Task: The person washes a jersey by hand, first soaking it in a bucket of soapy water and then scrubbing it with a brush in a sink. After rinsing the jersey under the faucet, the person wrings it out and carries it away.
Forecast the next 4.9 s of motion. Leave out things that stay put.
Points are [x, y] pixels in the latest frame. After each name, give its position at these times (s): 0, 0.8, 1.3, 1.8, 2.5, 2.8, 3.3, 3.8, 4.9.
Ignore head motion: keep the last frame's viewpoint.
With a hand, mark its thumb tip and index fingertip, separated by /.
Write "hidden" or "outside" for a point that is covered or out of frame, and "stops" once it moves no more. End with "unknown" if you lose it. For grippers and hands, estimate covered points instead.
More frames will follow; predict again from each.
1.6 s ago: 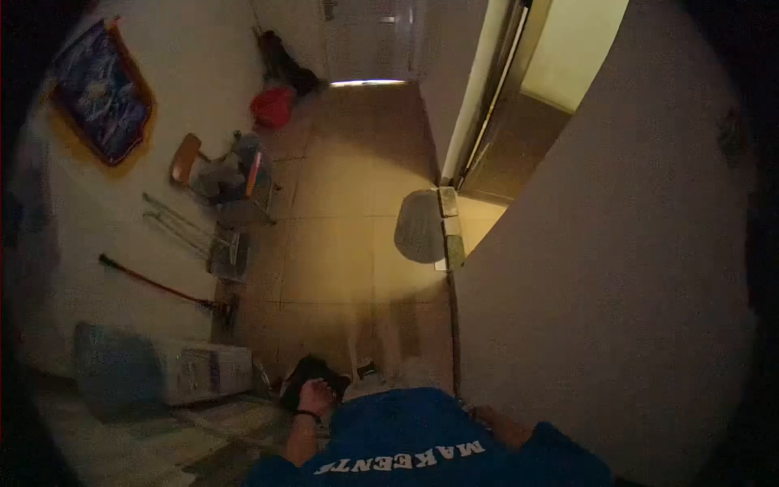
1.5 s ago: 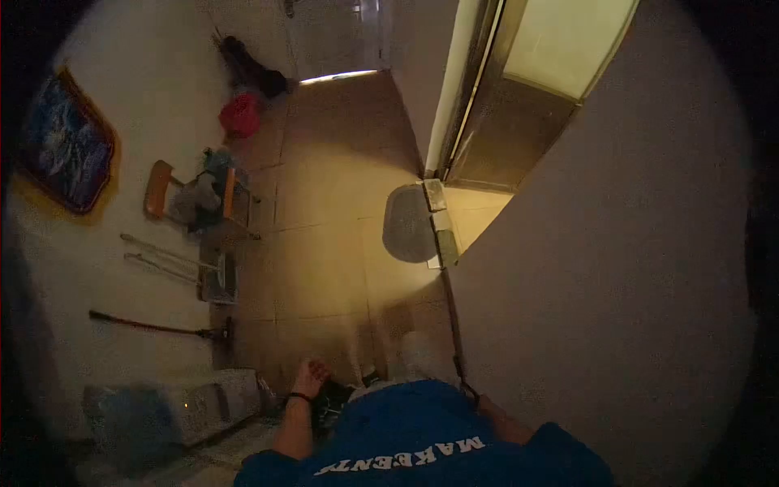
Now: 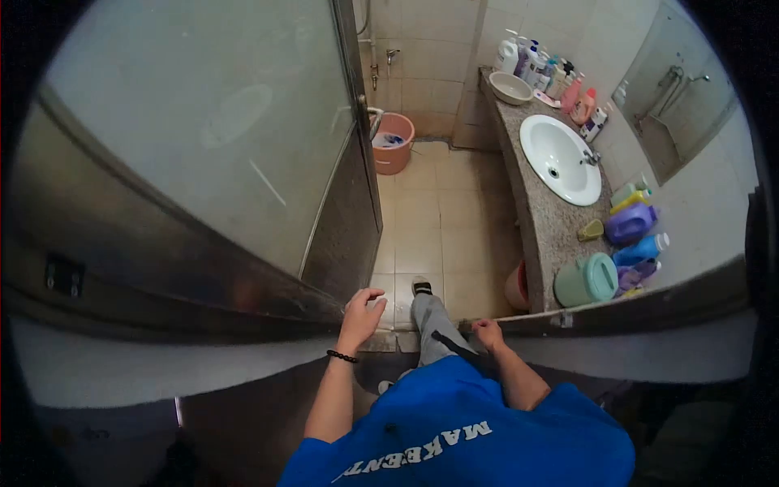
metal door with frosted glass: [225, 170] [216, 205] [230, 199] [234, 230] [289, 216] [312, 212] [337, 205] stops
black and blue jersey: [392, 140] [392, 140] [392, 140] [392, 140] [392, 140] [392, 140] [392, 140] [390, 162] [390, 149]
left hand: [382, 301]/[380, 295] [376, 212]/[361, 207] [377, 134]/[369, 137] [338, 141]/[328, 148] [333, 132]/[324, 140] [345, 142]/[339, 150] [373, 147]/[372, 149] [358, 162]/[357, 163] [363, 166]/[362, 168]
right hand: [474, 327]/[472, 329] [473, 210]/[472, 210] [460, 137]/[457, 138] [438, 103]/[438, 106] [390, 59]/[392, 50] [393, 67]/[398, 57] [391, 145]/[388, 142] [386, 159]/[389, 157] [390, 149]/[392, 148]

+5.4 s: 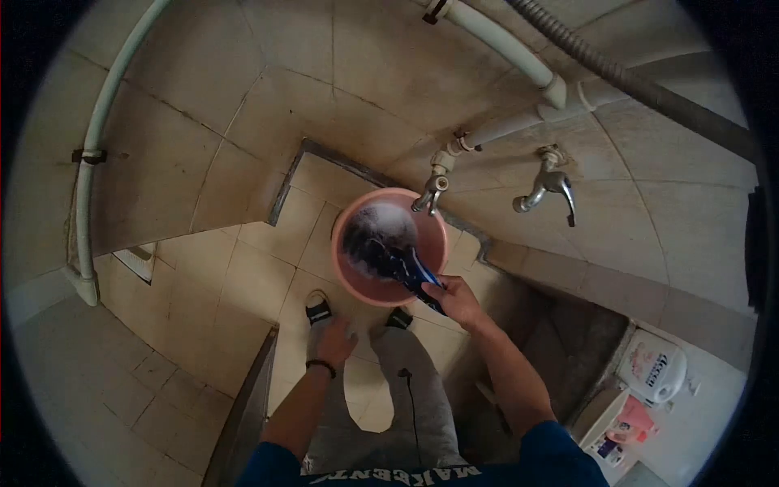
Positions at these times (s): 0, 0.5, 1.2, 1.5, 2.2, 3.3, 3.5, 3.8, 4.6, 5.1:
black and blue jersey: [404, 267] [478, 316] [422, 268] [399, 258] [400, 262] [409, 260] [418, 263] [437, 265] [525, 306] [650, 460]
left hand: [355, 339]/[349, 323] [429, 289]/[417, 253] [421, 283]/[417, 255] [385, 282]/[374, 252] [392, 299]/[377, 245] [392, 268]/[391, 242] [404, 266]/[401, 242] [427, 272]/[419, 252] [507, 305]/[522, 289] [654, 462]/[667, 454]
right hand: [424, 284]/[426, 294] [535, 348]/[517, 350] [409, 285]/[430, 248] [409, 269]/[416, 258] [411, 282]/[415, 271] [469, 342]/[482, 326] [478, 352]/[488, 336] [505, 352]/[513, 340] [480, 482]/[482, 477] outside

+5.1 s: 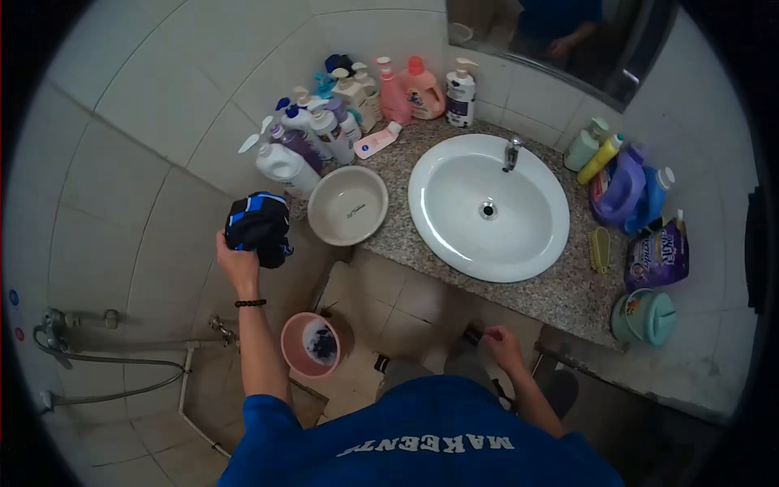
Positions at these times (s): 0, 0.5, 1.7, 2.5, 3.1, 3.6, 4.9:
black and blue jersey: [259, 226] [455, 144] [449, 170] [456, 180] [435, 164] [448, 165] [429, 162]
left hand: [249, 235]/[235, 228] [442, 139]/[430, 126] [443, 170]/[437, 161] [447, 174]/[442, 169] [421, 157]/[426, 156] [431, 155]/[436, 154] [409, 155]/[412, 153]
right hand: [486, 337]/[487, 332] [559, 296]/[558, 290] [516, 159]/[517, 152] [457, 238]/[472, 232] [487, 190]/[492, 196] [477, 249]/[474, 235] [498, 221]/[500, 217]

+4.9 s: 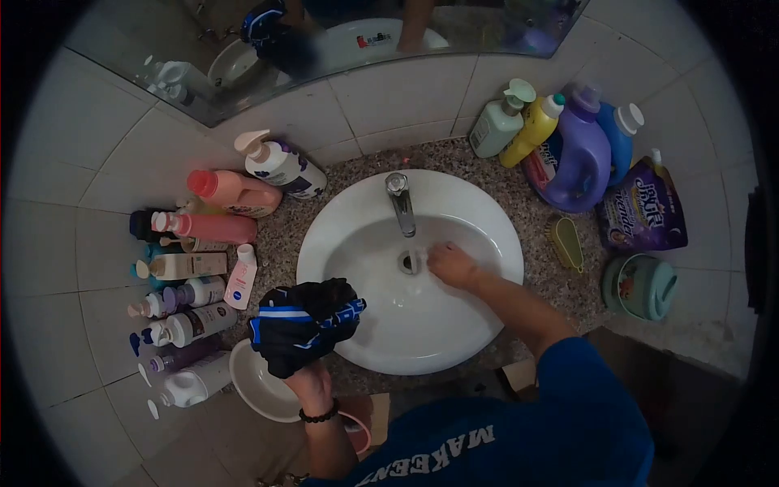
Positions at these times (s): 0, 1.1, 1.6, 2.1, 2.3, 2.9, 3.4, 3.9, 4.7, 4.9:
black and blue jersey: [306, 325] [306, 331] [306, 338] [303, 339] [306, 336] [315, 327] [332, 334] [350, 326] [343, 328] [344, 323]
yellow-green scrub brush: [567, 243] [567, 243] [567, 243] [567, 243] [567, 243] [537, 241] [407, 262] [440, 186] [428, 213] [427, 257]
left hand: [279, 347]/[280, 326] [282, 350]/[284, 332] [279, 359]/[280, 339] [278, 357]/[279, 339] [282, 355]/[283, 337] [288, 345]/[289, 324] [304, 350]/[308, 336] [323, 333]/[322, 317] stops
right hand: [428, 272]/[428, 261] [411, 246]/[403, 250] [329, 234]/[328, 201] [401, 256]/[397, 259] [406, 244]/[401, 247] [530, 257]/[550, 235] [412, 264]/[398, 253] [436, 208]/[450, 167] [428, 232]/[433, 193] [425, 269]/[433, 238]

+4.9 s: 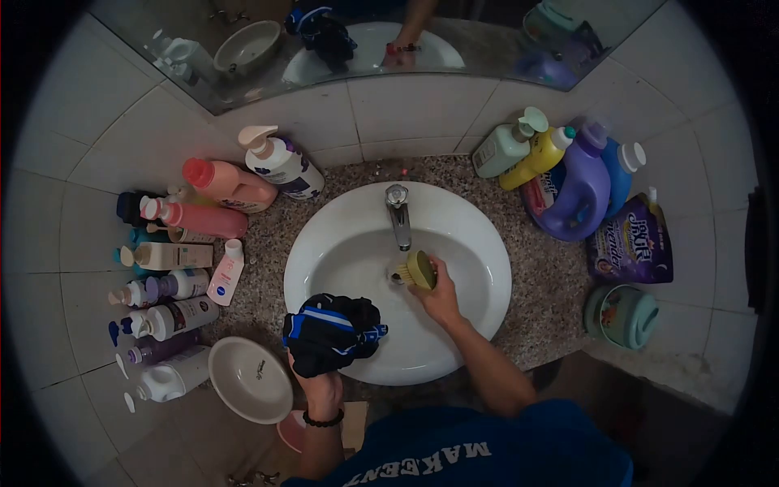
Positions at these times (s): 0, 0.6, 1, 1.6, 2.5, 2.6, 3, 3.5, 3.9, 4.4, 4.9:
black and blue jersey: [332, 332] [316, 343] [308, 348] [309, 352] [316, 350] [316, 351] [311, 354] [306, 356] [315, 354] [331, 350] [332, 355]
yellow-green scrub brush: [417, 270] [354, 263] [339, 196] [322, 216] [363, 273] [351, 249] [370, 243] [369, 252] [395, 280] [416, 225] [412, 218]
left hand: [307, 341]/[308, 325] [292, 351]/[294, 337] [281, 361]/[281, 344] [282, 359]/[284, 345] [295, 358]/[294, 344] [294, 358]/[294, 344] [290, 362]/[290, 346] [283, 364]/[288, 349] [294, 360]/[297, 348] [307, 355]/[309, 337] [309, 359]/[308, 341]
right hand: [415, 283]/[426, 253] [358, 283]/[360, 243] [339, 223]/[341, 186] [330, 248]/[319, 213] [358, 287]/[377, 256] [342, 264]/[367, 230] [363, 266]/[375, 227] [365, 275]/[371, 240] [401, 280]/[403, 268] [430, 241]/[433, 199] [433, 236]/[409, 207]

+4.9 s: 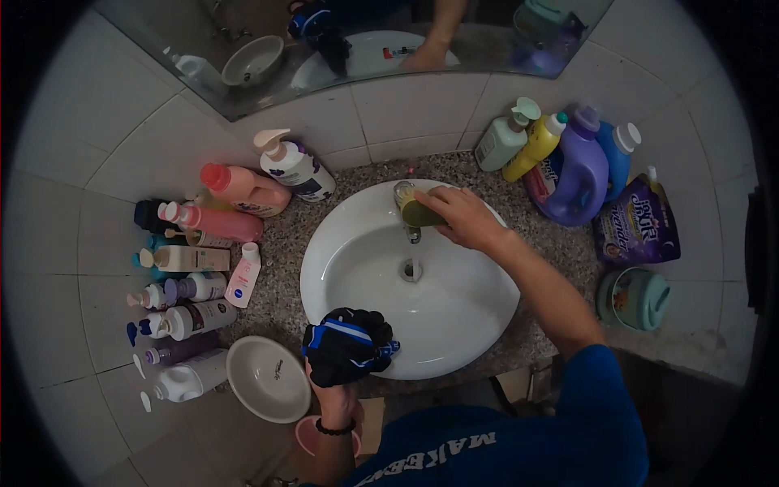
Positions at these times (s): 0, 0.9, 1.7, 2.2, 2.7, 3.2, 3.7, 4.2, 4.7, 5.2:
black and blue jersey: [348, 346] [343, 341] [356, 335] [349, 332] [343, 329] [344, 328] [346, 331] [348, 333] [355, 339] [351, 338]
yellow-green scrub brush: [420, 211] [473, 211] [528, 225] [528, 225] [528, 225] [528, 225] [528, 225] [518, 212] [438, 225] [434, 212]
left hand: [325, 349]/[324, 333] [326, 343]/[324, 327] [341, 344]/[333, 326] [332, 336]/[331, 321] [331, 338]/[323, 320] [332, 336]/[322, 318] [332, 337]/[324, 318] [338, 340]/[332, 323] [342, 347]/[335, 335] [338, 347]/[329, 331]
right hand: [441, 227]/[416, 199] [474, 229]/[479, 198] [417, 250]/[407, 254] [444, 227]/[432, 229] [450, 215]/[435, 222] [447, 232]/[434, 231] [492, 223]/[490, 218] [514, 228]/[532, 205] [449, 247]/[438, 208] [444, 235]/[441, 197]

